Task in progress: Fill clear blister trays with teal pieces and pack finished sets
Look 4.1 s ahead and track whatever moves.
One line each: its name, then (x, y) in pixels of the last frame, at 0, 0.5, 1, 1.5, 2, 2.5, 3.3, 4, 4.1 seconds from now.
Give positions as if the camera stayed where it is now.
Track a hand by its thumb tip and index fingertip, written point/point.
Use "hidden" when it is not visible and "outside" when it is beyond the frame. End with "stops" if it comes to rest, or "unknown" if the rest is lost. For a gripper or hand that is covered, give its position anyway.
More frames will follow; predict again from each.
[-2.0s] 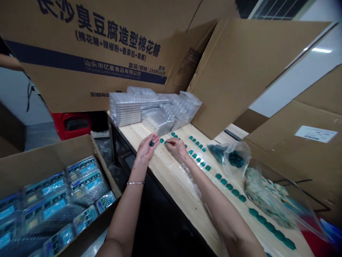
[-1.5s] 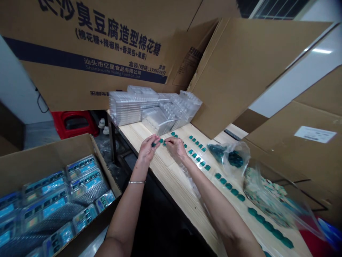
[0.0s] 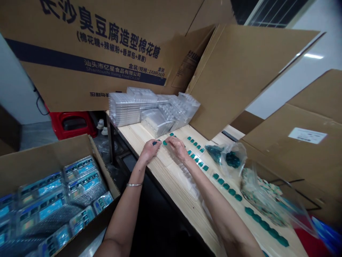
teal plastic piece: hidden hidden hidden (158, 144) (169, 139) (171, 143) (165, 149) hidden hidden
teal plastic piece: (154, 143) (152, 143) (154, 144) (155, 142) (161, 146) (161, 143) (154, 145) (158, 142) (158, 142)
left hand: (163, 141)/(161, 143) (160, 142)/(158, 143) (159, 142)/(158, 143) (155, 134)/(159, 135) (165, 138)/(166, 138) (171, 142)/(170, 146) (160, 143)/(159, 148) (159, 135)/(163, 135) (159, 136)/(162, 136)
right hand: (167, 142)/(164, 143) (162, 146)/(158, 147) (163, 145)/(160, 147) (158, 148)/(156, 143) (171, 143)/(170, 139) (171, 145)/(169, 141) (164, 148)/(162, 150) (164, 145)/(163, 141) (169, 144)/(168, 140)

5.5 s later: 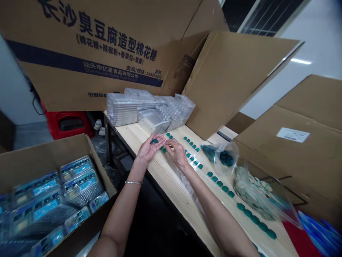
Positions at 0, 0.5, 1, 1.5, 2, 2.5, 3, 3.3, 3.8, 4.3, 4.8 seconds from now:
teal plastic piece: (157, 141) (162, 141) (172, 145) (174, 144) (174, 146) (168, 155) stops
teal plastic piece: (154, 141) (157, 144) (162, 145) (160, 145) (157, 145) (155, 144) (159, 144) (166, 144) (178, 145) (181, 147) (181, 147)
left hand: (154, 134)/(159, 135) (159, 135)/(164, 136) (171, 143)/(171, 143) (172, 145)/(174, 144) (170, 145)/(172, 144) (162, 144)/(161, 146) (156, 135)/(165, 137) (161, 135)/(172, 138) (178, 145)/(178, 141) (180, 147)/(180, 143) (179, 148)/(182, 146)
right hand: (165, 146)/(163, 144) (164, 143)/(163, 139) (174, 145)/(174, 141) (175, 147)/(172, 142) (175, 146)/(175, 144) (169, 154)/(165, 155) (171, 149)/(167, 146) (168, 146)/(166, 143) (182, 146)/(180, 143) (185, 147)/(182, 144) (182, 151)/(178, 146)

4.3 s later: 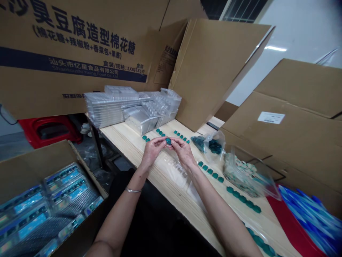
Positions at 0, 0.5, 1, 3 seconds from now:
teal plastic piece: (168, 141) (169, 142) (169, 143) (165, 159)
left hand: (167, 142)/(168, 138) (167, 143)/(169, 140) (168, 145)/(169, 141) (159, 157)/(158, 156)
right hand: (172, 141)/(169, 138) (170, 145)/(166, 141) (171, 147)/(166, 142) (167, 159)/(163, 159)

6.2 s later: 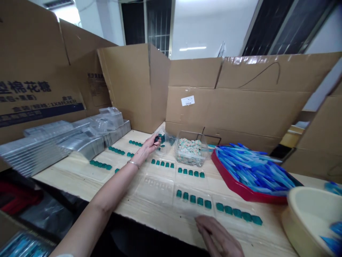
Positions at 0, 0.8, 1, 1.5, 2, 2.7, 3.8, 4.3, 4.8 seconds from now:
handful of teal pieces: (158, 139) (126, 182) (123, 182) (128, 167) (126, 167) (119, 166) (91, 166) (105, 165) (109, 167)
teal plastic piece: hidden (131, 170) (128, 169) (131, 164) (127, 164) (122, 165) (117, 175) (113, 176) (113, 176)
left hand: (160, 134)/(161, 138) (127, 172)/(130, 170) (126, 172)/(129, 169) (133, 165)/(137, 163) (131, 166)/(133, 167) (124, 165)/(127, 164) (89, 156)/(96, 157) (100, 156)/(107, 157) (103, 157)/(110, 158)

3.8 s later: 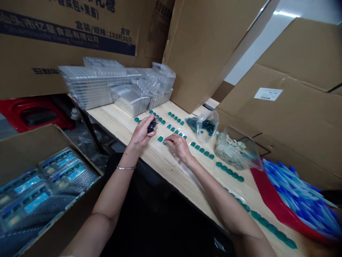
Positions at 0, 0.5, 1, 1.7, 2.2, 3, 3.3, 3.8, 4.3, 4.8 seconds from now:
handful of teal pieces: (152, 126) (158, 129) (162, 133) (164, 135) (164, 135) (166, 134) (166, 131) (166, 130) (168, 133) (153, 125)
teal plastic piece: hidden hidden (166, 132) (173, 128) (175, 128) (175, 130) (175, 130) (176, 130) (175, 133) (170, 144)
left hand: (155, 115)/(156, 119) (157, 118)/(161, 122) (161, 121)/(164, 125) (172, 128)/(172, 127) (173, 128)/(172, 128) (174, 129)/(174, 130) (175, 129)/(173, 130) (174, 129)/(172, 131) (175, 134)/(175, 132) (162, 125)/(161, 126)
right hand: (165, 141)/(164, 141) (167, 136)/(166, 134) (169, 131)/(166, 130) (176, 128)/(175, 124) (178, 128)/(177, 124) (179, 133)/(172, 130) (180, 133)/(175, 130) (181, 133)/(177, 131) (180, 132)/(176, 130) (173, 142)/(169, 143)

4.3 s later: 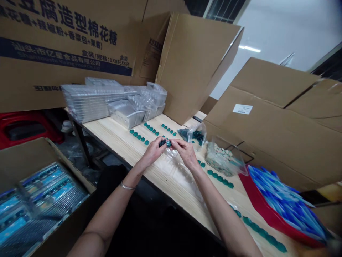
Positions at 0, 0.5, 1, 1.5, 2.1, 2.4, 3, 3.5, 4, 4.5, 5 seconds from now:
handful of teal pieces: (162, 143) (149, 136) (151, 138) (152, 139) (160, 150) (161, 146) (160, 152) (158, 149) (163, 151) (165, 154) (167, 149)
teal plastic piece: (168, 143) (164, 153) (161, 155) (161, 156) (162, 156) (162, 156) (162, 156) (162, 156) hidden hidden hidden
teal plastic piece: hidden hidden hidden hidden (163, 145) (168, 141) (171, 153) (167, 160) (167, 159) hidden hidden
teal plastic piece: hidden hidden hidden hidden hidden hidden hidden hidden (166, 149) (173, 147) (175, 146)
left hand: (168, 144)/(168, 143) (157, 136)/(155, 137) (159, 137)/(157, 139) (160, 138)/(158, 140) (162, 136)/(168, 144) (169, 142)/(168, 144) (169, 144)/(167, 149) (164, 138)/(167, 143) (166, 139)/(170, 145) (172, 144)/(174, 149) (176, 149)/(173, 149)
right hand: (172, 142)/(169, 141) (167, 152)/(163, 153) (163, 155)/(159, 155) (164, 156)/(159, 155) (164, 143)/(163, 142) (169, 145)/(170, 140) (171, 153)/(170, 151) (167, 160)/(164, 159) (168, 151)/(165, 148) (176, 147)/(174, 145) (177, 149)/(176, 146)

